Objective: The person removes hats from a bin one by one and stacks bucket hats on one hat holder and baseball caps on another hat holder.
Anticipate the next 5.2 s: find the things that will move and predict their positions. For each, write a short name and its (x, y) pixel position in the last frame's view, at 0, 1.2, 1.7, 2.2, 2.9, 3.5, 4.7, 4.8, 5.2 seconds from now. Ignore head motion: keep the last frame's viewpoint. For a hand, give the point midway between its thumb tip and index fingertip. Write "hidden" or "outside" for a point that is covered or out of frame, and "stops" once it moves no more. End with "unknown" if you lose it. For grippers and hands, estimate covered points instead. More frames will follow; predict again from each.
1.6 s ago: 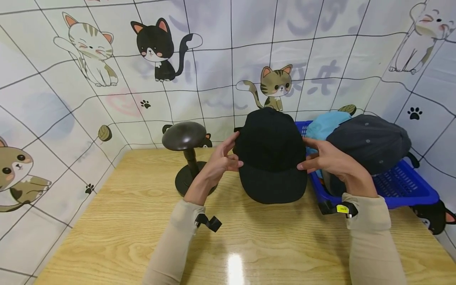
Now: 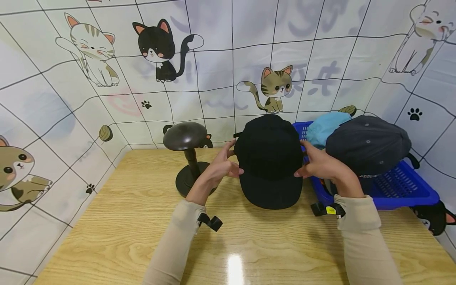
left hand: (242, 154) (244, 161) (243, 161) (240, 161) (237, 165) (248, 185) (316, 184) (319, 181) (328, 181)
right hand: (300, 156) (298, 156) (295, 154) (294, 155) (298, 150) (328, 125) (405, 126) (406, 128) (407, 131)

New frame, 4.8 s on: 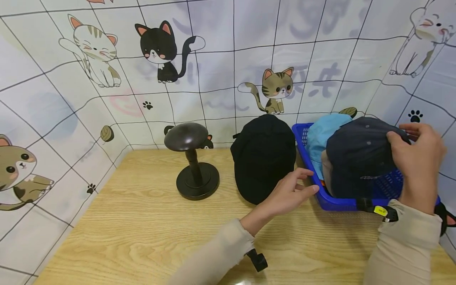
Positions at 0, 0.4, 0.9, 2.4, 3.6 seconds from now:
navy Colorado baseball cap: (362, 153) (362, 153) (362, 152) (366, 148) (379, 143)
left hand: (320, 182) (329, 182) stops
right hand: (406, 129) (407, 132) (410, 138) (421, 118) outside

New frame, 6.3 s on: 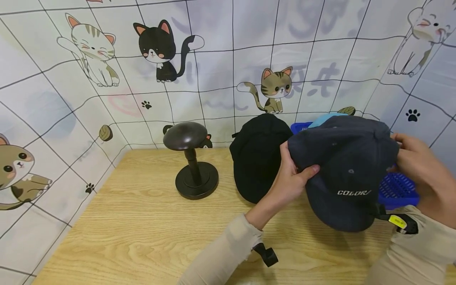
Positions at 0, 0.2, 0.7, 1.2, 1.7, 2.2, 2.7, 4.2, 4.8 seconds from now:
navy Colorado baseball cap: (346, 169) (344, 166) (335, 162) (305, 148) (273, 146) (268, 147) (265, 147) stops
left hand: (314, 152) (311, 150) (299, 143) (272, 132) (245, 129) (244, 131) (241, 131) (236, 128) (236, 132)

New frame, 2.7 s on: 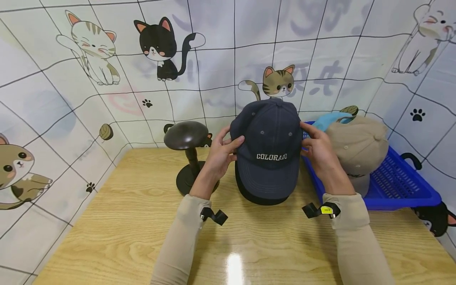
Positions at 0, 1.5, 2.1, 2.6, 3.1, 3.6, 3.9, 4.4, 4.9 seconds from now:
left hand: (242, 130) (237, 128) (237, 131) (238, 133) (237, 133) (239, 136) (240, 140) (242, 145) (242, 144)
right hand: (305, 131) (303, 129) (302, 133) (304, 135) (302, 139) (300, 143) stops

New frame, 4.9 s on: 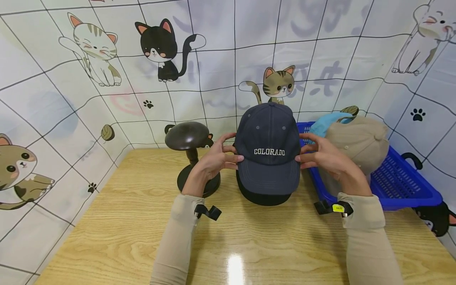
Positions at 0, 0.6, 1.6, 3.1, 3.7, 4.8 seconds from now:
left hand: (243, 144) (242, 146) (242, 150) (241, 155) stops

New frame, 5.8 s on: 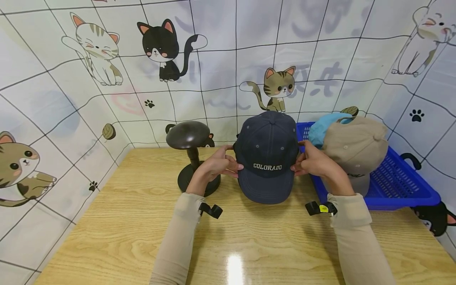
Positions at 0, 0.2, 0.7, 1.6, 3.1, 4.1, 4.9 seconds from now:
left hand: (241, 156) (241, 156) (241, 156) (237, 141) (332, 179) stops
right hand: (301, 153) (301, 153) (301, 153) (311, 140) (383, 132) (379, 134) (381, 136)

